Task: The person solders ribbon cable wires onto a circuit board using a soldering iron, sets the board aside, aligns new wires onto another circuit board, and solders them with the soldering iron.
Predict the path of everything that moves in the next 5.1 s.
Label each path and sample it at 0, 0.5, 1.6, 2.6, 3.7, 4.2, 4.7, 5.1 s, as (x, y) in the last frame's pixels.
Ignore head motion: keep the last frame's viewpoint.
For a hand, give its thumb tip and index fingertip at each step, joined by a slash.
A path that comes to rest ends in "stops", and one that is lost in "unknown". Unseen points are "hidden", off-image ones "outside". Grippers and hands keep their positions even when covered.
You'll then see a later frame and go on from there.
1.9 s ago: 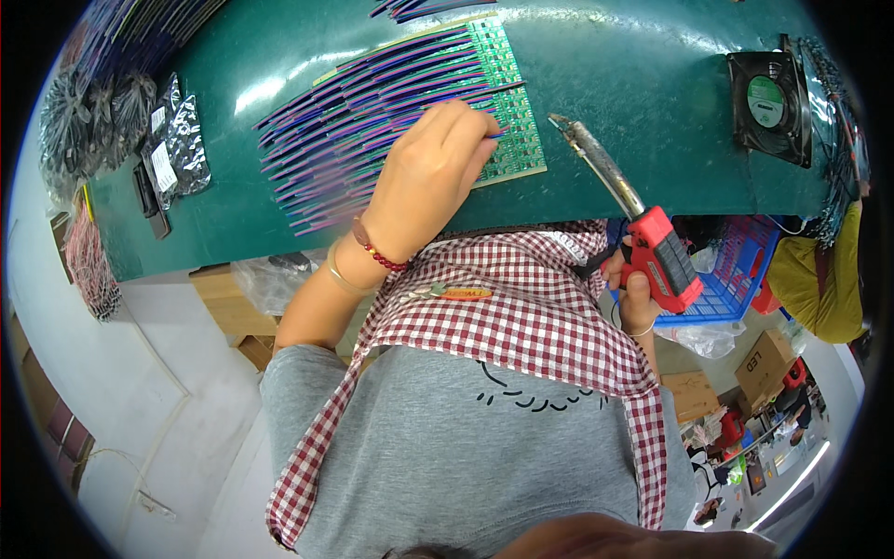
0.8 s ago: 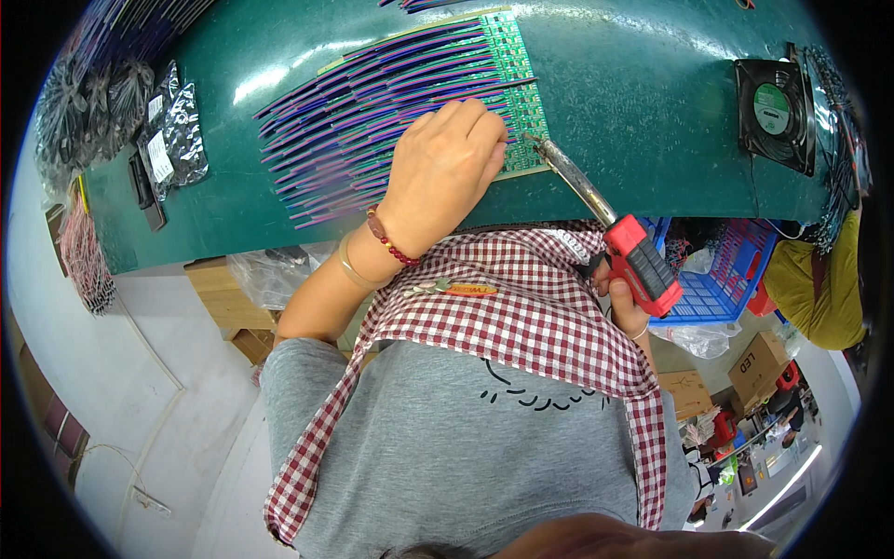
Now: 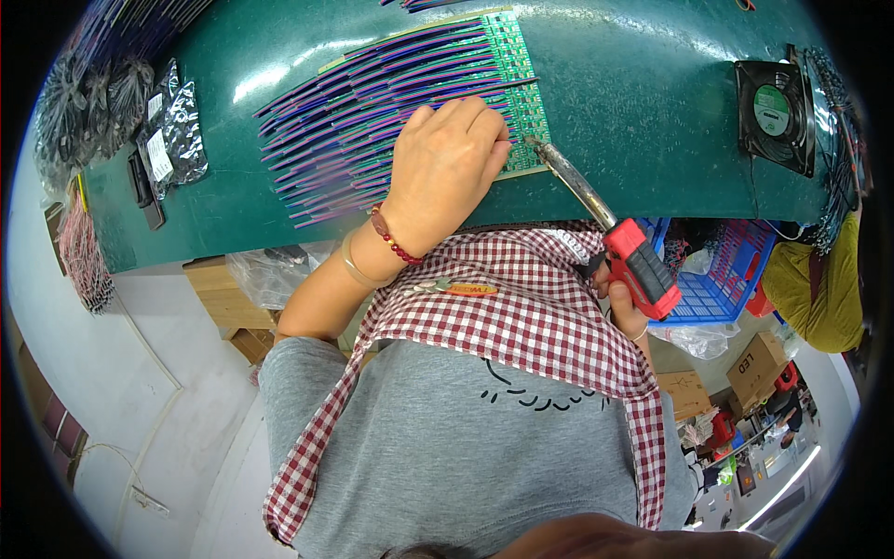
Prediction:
red soldering gun: (629, 249) (629, 250) (659, 243) (636, 247) (628, 252) stops
single purple-blue ribbon wire: (496, 87) (496, 87) (520, 81) (509, 150) stops
left hand: (502, 143)/(494, 139) (503, 145)/(496, 143) (515, 95)/(513, 85) (502, 153)/(499, 150) (502, 154)/(500, 152) unknown
right hand: (599, 282)/(598, 273) (599, 284)/(598, 276) (636, 281)/(627, 243) (617, 284)/(608, 258) (600, 286)/(599, 276) stops

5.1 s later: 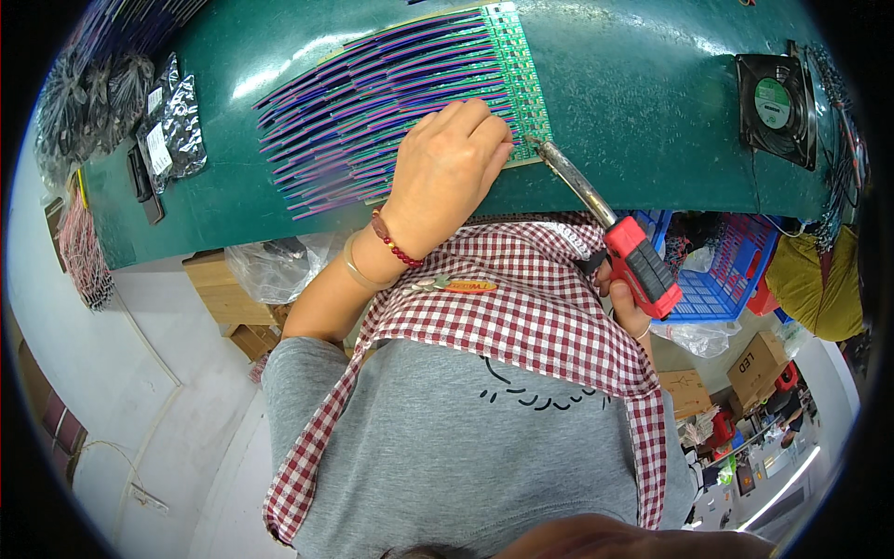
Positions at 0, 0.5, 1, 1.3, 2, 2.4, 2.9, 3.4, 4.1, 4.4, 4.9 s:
red soldering gun: (629, 247) (632, 249) (635, 252) (630, 251) (631, 253) (718, 274) (810, 196) (673, 245) (633, 248) (637, 251) (647, 254)
left hand: (502, 144)/(497, 141) (503, 146)/(498, 143) (503, 146)/(499, 141) (503, 146)/(498, 140) (501, 146)/(496, 143) (500, 146)/(496, 141) (485, 156)/(484, 148) (504, 147)/(503, 141) stops
right hand: (600, 281)/(599, 270) (604, 282)/(602, 272) (609, 286)/(606, 274) (602, 285)/(601, 275) (601, 286)/(601, 276) (689, 308)/(681, 251) (794, 187)/(788, 184) (661, 285)/(655, 238) (604, 277)/(608, 266) (609, 280)/(611, 270) (616, 286)/(614, 273)

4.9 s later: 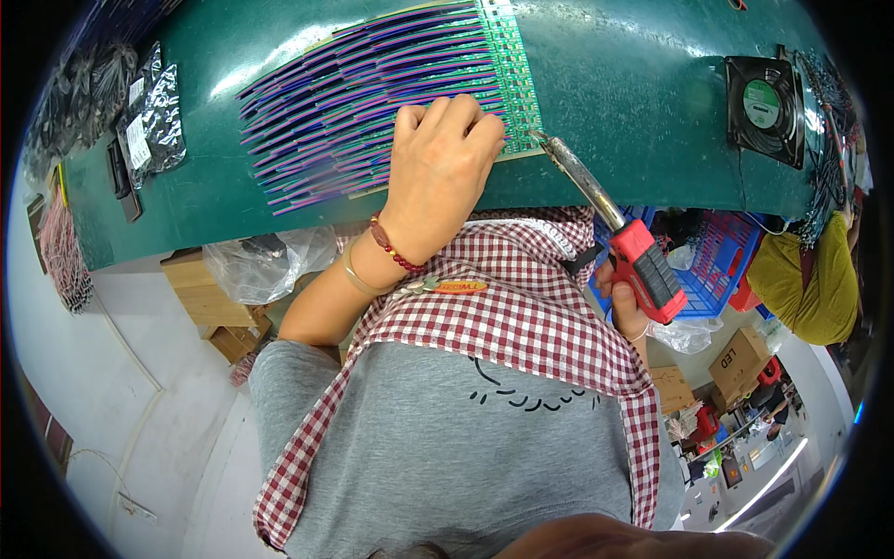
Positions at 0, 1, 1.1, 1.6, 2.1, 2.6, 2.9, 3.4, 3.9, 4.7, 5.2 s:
red soldering gun: (634, 250) (626, 246) (628, 247) (643, 243) (617, 240) (637, 240) (663, 230) (740, 253) (807, 201) (822, 234) (836, 252)
left hand: (495, 142)/(491, 139) (493, 143)/(490, 138) (494, 142)/(490, 139) (487, 141)/(488, 137) (489, 142)/(492, 135) (490, 142)/(492, 137) (489, 145)/(490, 138) outside outside outside (498, 499)/(489, 460)
right hand: (604, 282)/(600, 270) (599, 282)/(597, 268) (600, 282)/(598, 267) (613, 277)/(617, 252) (589, 275)/(588, 262) (610, 276)/(605, 253) (646, 272)/(631, 226) (729, 286)/(714, 232) (796, 196)/(786, 184) (809, 236)/(808, 213) (822, 243)/(822, 217)

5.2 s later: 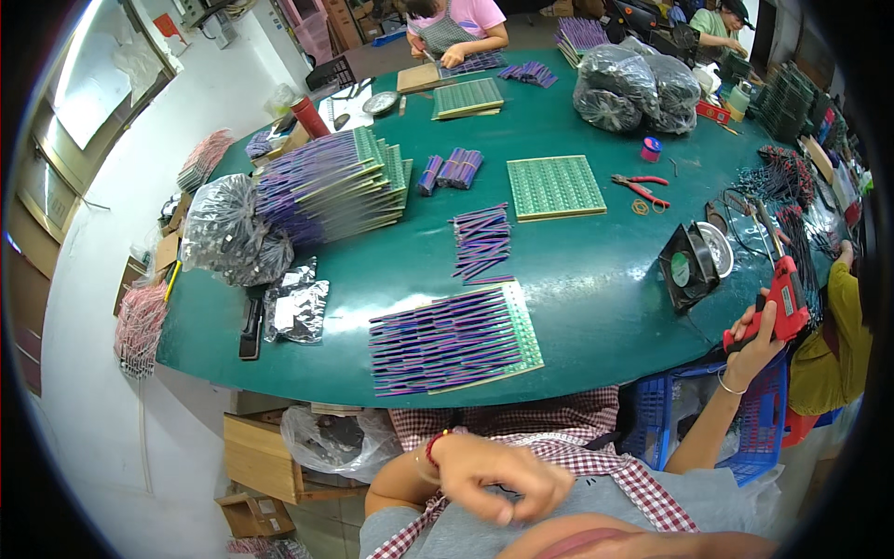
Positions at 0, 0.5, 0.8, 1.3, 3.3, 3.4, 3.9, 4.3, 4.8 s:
red soldering gun: (785, 286) (776, 300) (777, 333) (812, 298) (616, 425) stops
left hand: (508, 521)/(504, 512) (537, 384)/(536, 377) (538, 386)/(541, 381) (509, 360)/(507, 357) (513, 378)/(510, 376) stops
right hand: (768, 298)/(762, 284) (764, 312)/(756, 299) (762, 347)/(754, 333) (797, 310)/(787, 292) (600, 452)/(599, 451) (599, 452)/(598, 450) (600, 455)/(599, 450) stops

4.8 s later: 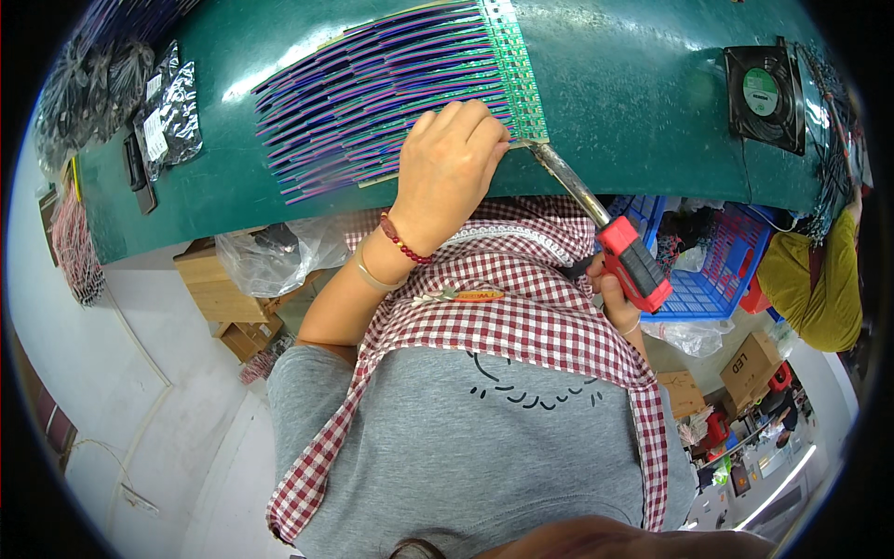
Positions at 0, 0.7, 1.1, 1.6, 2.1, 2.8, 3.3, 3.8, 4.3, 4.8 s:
red soldering gun: (622, 246) (627, 247) (621, 249) (635, 248) (684, 234) (731, 193) (751, 207) (762, 229) (764, 201) (691, 185)
bare green circuit board: outside outside outside outside outside outside outside outside (555, 124) (531, 111)
right hand: (592, 276)/(593, 265) (596, 278)/(595, 268) (592, 278)/(592, 268) (606, 276)/(601, 263) (661, 260)/(655, 217) (706, 215)/(705, 178) (729, 225)/(723, 191) (743, 246)/(736, 208) (745, 222)/(732, 182) (677, 206)/(660, 177)

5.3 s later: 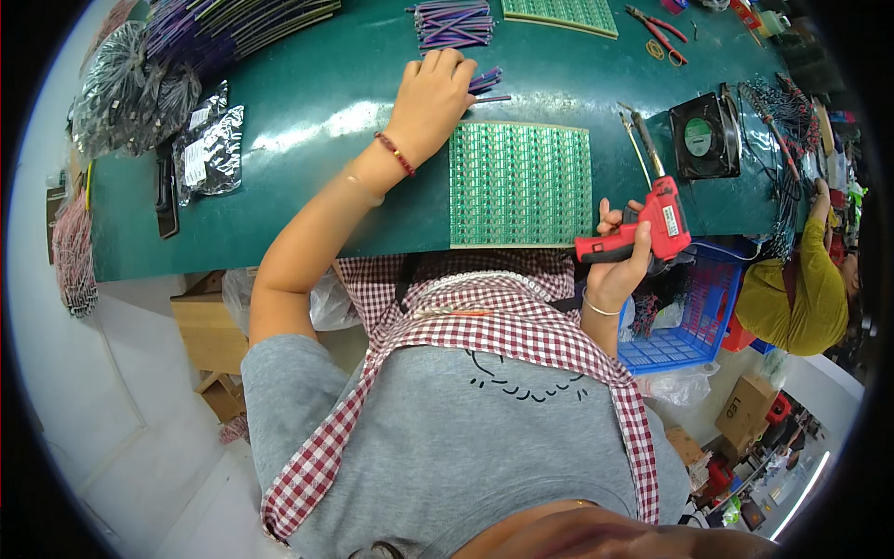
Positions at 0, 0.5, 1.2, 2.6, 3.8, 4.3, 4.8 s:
red soldering gun: (662, 204) (658, 181) (657, 167) (564, 163) (563, 188) (570, 191) (576, 188)
bare green circuit board: (521, 184) (521, 184) (525, 169) (498, 147) stops
bunch of purple-blue ribbon wires: (461, 87) (447, 87) (391, 202) (397, 168) stops
left hand: (469, 99)/(472, 72) (459, 86)/(464, 76) (478, 221)/(478, 164) (429, 125)/(427, 118) (441, 129)/(438, 126) stops
right hand: (648, 222)/(634, 202) (646, 203)/(628, 185) (649, 190)/(629, 173) (558, 198)/(555, 202) (542, 238)/(558, 232) stops

